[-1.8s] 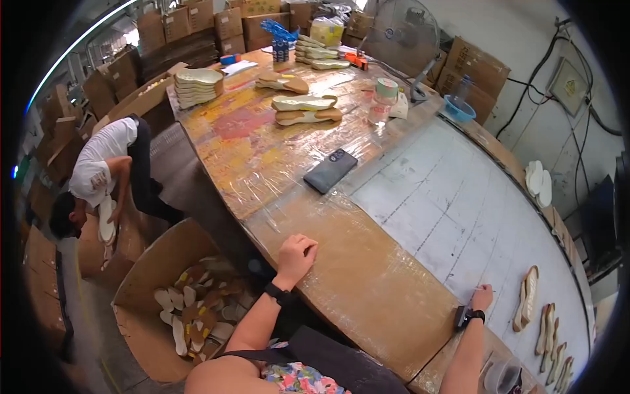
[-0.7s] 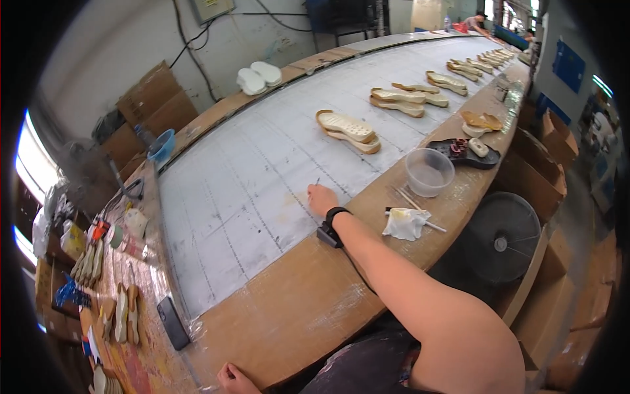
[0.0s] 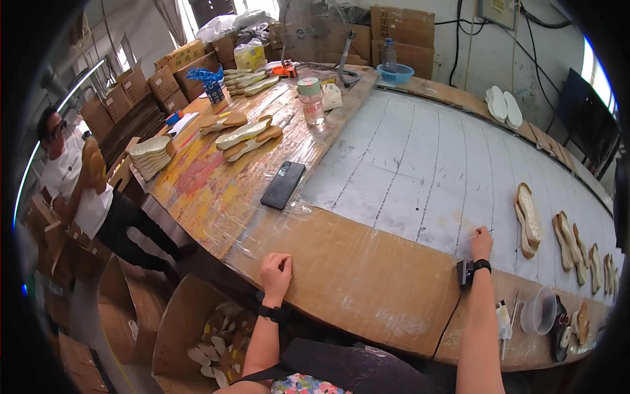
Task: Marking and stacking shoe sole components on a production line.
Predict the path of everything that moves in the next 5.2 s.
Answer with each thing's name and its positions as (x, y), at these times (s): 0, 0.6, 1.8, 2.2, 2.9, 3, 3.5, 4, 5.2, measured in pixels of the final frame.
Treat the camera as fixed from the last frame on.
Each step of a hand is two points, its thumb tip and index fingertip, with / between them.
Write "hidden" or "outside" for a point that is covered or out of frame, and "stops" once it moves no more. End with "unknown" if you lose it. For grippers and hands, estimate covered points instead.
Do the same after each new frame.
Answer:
right hand: (477, 233)/(477, 231) (474, 228)/(474, 226) (483, 225)/(483, 224) (482, 222)/(482, 222) (477, 226)/(476, 226) (478, 226)/(477, 226) (478, 227)/(479, 226) (467, 224)/(469, 224) (466, 224)/(466, 227)

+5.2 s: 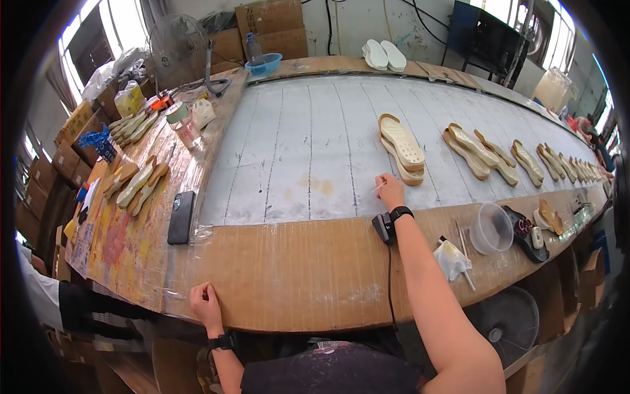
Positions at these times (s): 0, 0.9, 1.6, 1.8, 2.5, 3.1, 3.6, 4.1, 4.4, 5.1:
thin blue-tipped pen refill: (379, 186) (423, 172) (414, 171) (413, 174) hidden hidden hidden (330, 296) (347, 318) (338, 321)
pair of cream and tan soles: (402, 148) (395, 145) (388, 148) (386, 149) (374, 154) (328, 178) (228, 291) (261, 264) (266, 271) (282, 267)
left hand: (209, 286)/(208, 286) (213, 286)/(212, 285) (210, 287)/(209, 285) (210, 288)/(210, 287) (211, 287)/(211, 286) (211, 285)/(211, 284) (282, 242)/(265, 218) (243, 251)/(264, 231) (253, 273)/(274, 252) (263, 280)/(291, 268)
right hand: (377, 179)/(379, 182) (410, 169)/(416, 162) (402, 163)/(408, 161) (401, 161)/(412, 163) (393, 165)/(402, 166) (384, 185)/(370, 184) (351, 247)/(330, 231) (294, 309)/(327, 233) (322, 314)/(335, 274) (315, 325)/(321, 286)

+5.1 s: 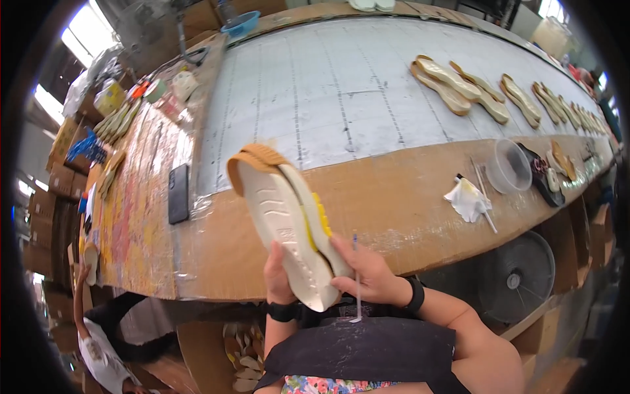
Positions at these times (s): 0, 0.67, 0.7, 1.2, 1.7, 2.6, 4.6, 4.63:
thin blue-tipped pen refill: (357, 276) (350, 233) (350, 233) (355, 234) (358, 232) (364, 231) (397, 234) (400, 235)
pair of cream and tan soles: (288, 225) (287, 232) (287, 232) (293, 234) (300, 232) (324, 231) (349, 231) (349, 231)
left hand: (271, 242)/(299, 223) (273, 239)/(263, 222) (272, 239)/(263, 222) (268, 243)/(266, 225) (270, 242)/(271, 224) (287, 249)/(284, 220) (301, 249)/(293, 228) (303, 249)/(294, 228)
right hand: (333, 283)/(334, 239) (336, 231)/(334, 217) (337, 231)/(334, 218) (341, 231)/(339, 219) (346, 227)/(343, 218) (353, 226)/(348, 213) (385, 230)/(378, 217) (387, 228)/(380, 215)

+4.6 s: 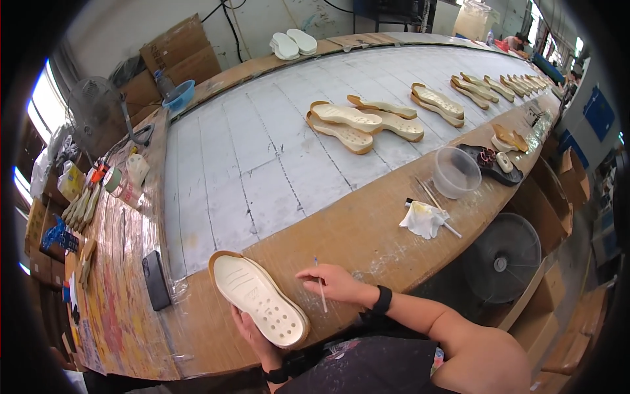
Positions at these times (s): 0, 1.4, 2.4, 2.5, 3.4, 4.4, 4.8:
thin blue-tipped pen refill: (321, 286) hidden (364, 342) (365, 342) hidden hidden hidden
pair of cream and tan soles: (259, 298) (283, 310) stops
pair of cream and tan soles: (343, 126) (270, 168) (242, 344) (239, 345) (262, 310) (264, 307) (273, 353)
pair of cream and tan soles: (390, 118) (390, 118) (390, 118) (390, 118) (390, 118) (361, 131) (257, 164)
left hand: (241, 314)/(235, 297) (266, 314)/(223, 300) (228, 338)/(228, 292) (231, 342)/(228, 294) (253, 322)/(233, 297) (251, 326)/(224, 309) (238, 318)/(196, 288)
right hand: (307, 283)/(300, 273) (329, 181)/(314, 178) (331, 353)/(313, 314) (335, 352)/(317, 318) (371, 129)/(367, 128) (395, 131)/(397, 128) (320, 171)/(301, 170)

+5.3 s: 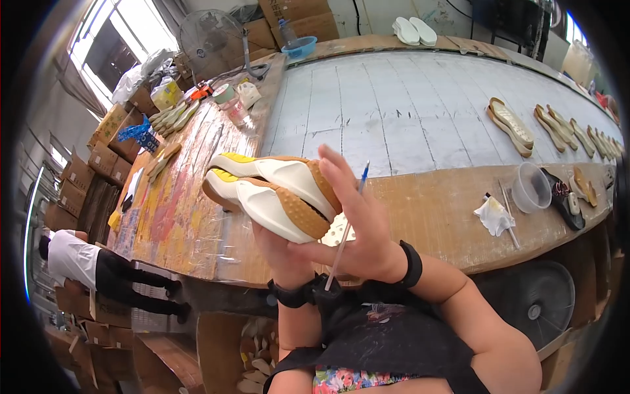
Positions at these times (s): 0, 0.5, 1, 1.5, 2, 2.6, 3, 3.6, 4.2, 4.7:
thin blue-tipped pen refill: (348, 227) (409, 227) (474, 121) hidden hidden (335, 257) (332, 263) hidden hidden (260, 189)
pair of cream and tan soles: hidden hidden hidden hidden (344, 240) (315, 241) (315, 241) (325, 235) (207, 173) (183, 178)
pair of cream and tan soles: (338, 230) (338, 230) (338, 230) (332, 235) (329, 237) (287, 257) (290, 259) (306, 243) (189, 172) (173, 175)
pair of cream and tan soles: (273, 194) (294, 186) (389, 176) (318, 171) (305, 222) (256, 259) (257, 265) (273, 251) (171, 173) (164, 172)
left hand: (255, 208)/(273, 175) (278, 210)/(283, 186) (363, 215)/(322, 157) (315, 177)/(298, 147) (300, 208)/(306, 200) (251, 265)/(265, 251) (249, 269)/(264, 254) (246, 239)/(277, 232) (258, 247)/(248, 236) (253, 247)/(253, 244)
right hand: (297, 251)/(326, 152) (373, 223)/(361, 190) (395, 130)/(386, 59) (394, 60)/(389, 70) (351, 229)/(352, 214) (313, 254)/(317, 226) (321, 254)/(325, 226) (310, 231)/(305, 240) (203, 152)/(201, 163) (244, 186)/(246, 190)

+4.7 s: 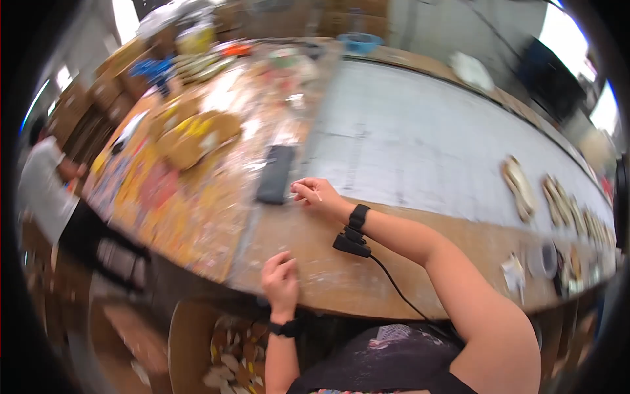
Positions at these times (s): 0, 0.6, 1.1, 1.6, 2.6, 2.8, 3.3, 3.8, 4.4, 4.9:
thin blue-tipped pen refill: (313, 193) (431, 208) (514, 216) (507, 225) (462, 270) (476, 273) (451, 297) (455, 283) (447, 279) (459, 273)
pair of cream and tan soles: (518, 188) (518, 188) (483, 179) (447, 159) (325, 228) (329, 231) (322, 240) (322, 243) (317, 265) (324, 265)
left hand: (291, 264)/(292, 262) (258, 256)/(257, 254) (256, 255)/(254, 253) (272, 258)/(270, 250) (346, 251)/(357, 227) (347, 252)/(361, 230) (331, 259)/(353, 235) (352, 271)/(354, 235) (343, 263)/(366, 240) (352, 273)/(358, 242)
right hand: (295, 184)/(292, 189) (431, 196)/(430, 194) (512, 197)/(516, 210) (469, 180)/(465, 179) (434, 268)/(448, 255) (469, 248)/(462, 246) (434, 281)/(440, 267) (454, 261)/(450, 256) (443, 256)/(439, 256) (442, 263)/(435, 248)

